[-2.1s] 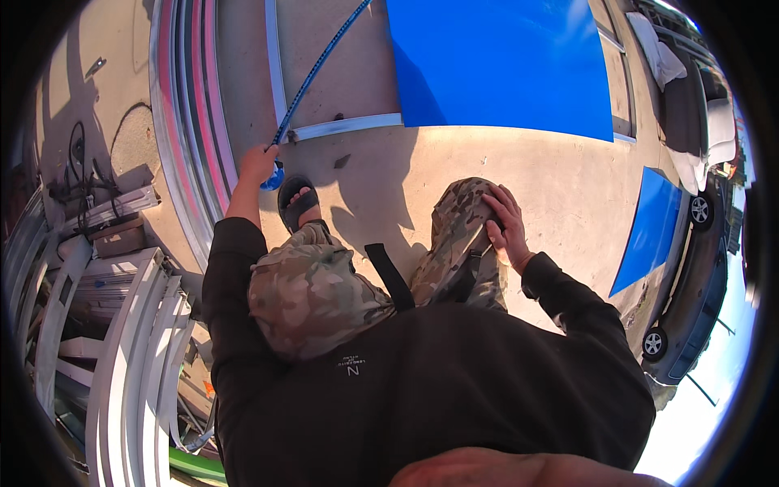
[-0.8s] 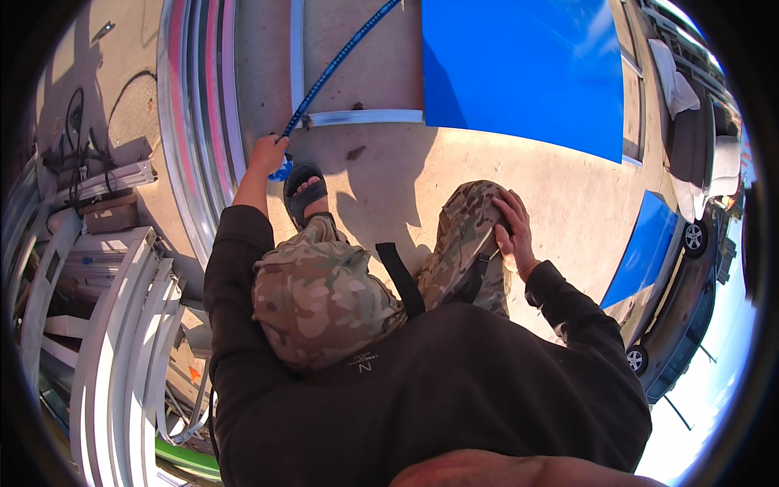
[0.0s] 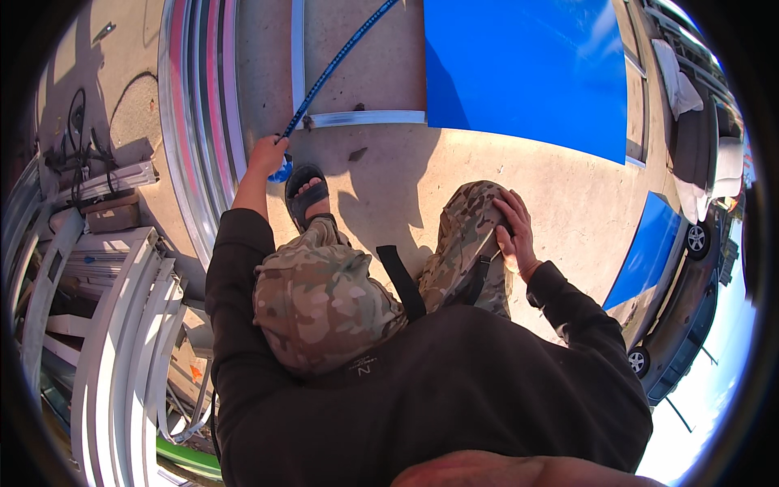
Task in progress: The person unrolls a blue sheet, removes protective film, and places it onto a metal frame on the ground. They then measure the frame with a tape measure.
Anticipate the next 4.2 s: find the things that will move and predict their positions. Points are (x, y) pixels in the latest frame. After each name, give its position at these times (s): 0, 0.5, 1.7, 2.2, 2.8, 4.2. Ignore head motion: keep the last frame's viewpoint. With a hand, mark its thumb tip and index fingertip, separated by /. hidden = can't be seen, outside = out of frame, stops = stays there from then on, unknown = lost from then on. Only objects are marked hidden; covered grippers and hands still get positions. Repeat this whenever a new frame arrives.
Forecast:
blue tape measure: (281, 169) (283, 169) (299, 180) (375, 236) outside (713, 355)
left hand: (286, 139)/(283, 145) (285, 139)/(283, 146) (295, 148)/(300, 155) (330, 161)/(333, 172) (623, 361)/(613, 364) (698, 219)/(696, 227)
right hand: (499, 229)/(498, 201) (499, 230)/(498, 202) (492, 233)/(494, 206) (486, 324)/(487, 299) (620, 442)/(597, 433) (676, 347)/(668, 351)

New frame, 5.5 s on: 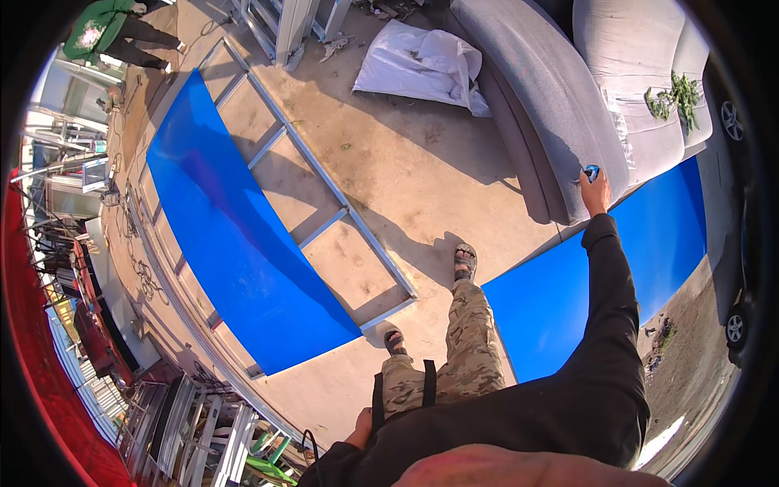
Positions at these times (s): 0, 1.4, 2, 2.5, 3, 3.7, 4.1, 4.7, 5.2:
left hand: (376, 408)/(374, 412) (399, 430)/(406, 428) (404, 420)/(406, 416) (402, 416)/(405, 414) (393, 418)/(399, 417) (393, 414)/(398, 414) (391, 409)/(399, 411) (390, 412)/(397, 412) (358, 412)/(366, 413)
right hand: (582, 176)/(596, 170) (451, 382)/(453, 369) (456, 379)/(460, 368) (448, 375)/(452, 367) (445, 371)/(451, 364) (434, 364)/(439, 358) (439, 362)/(444, 354) (442, 367)/(447, 359) (415, 380)/(423, 373)

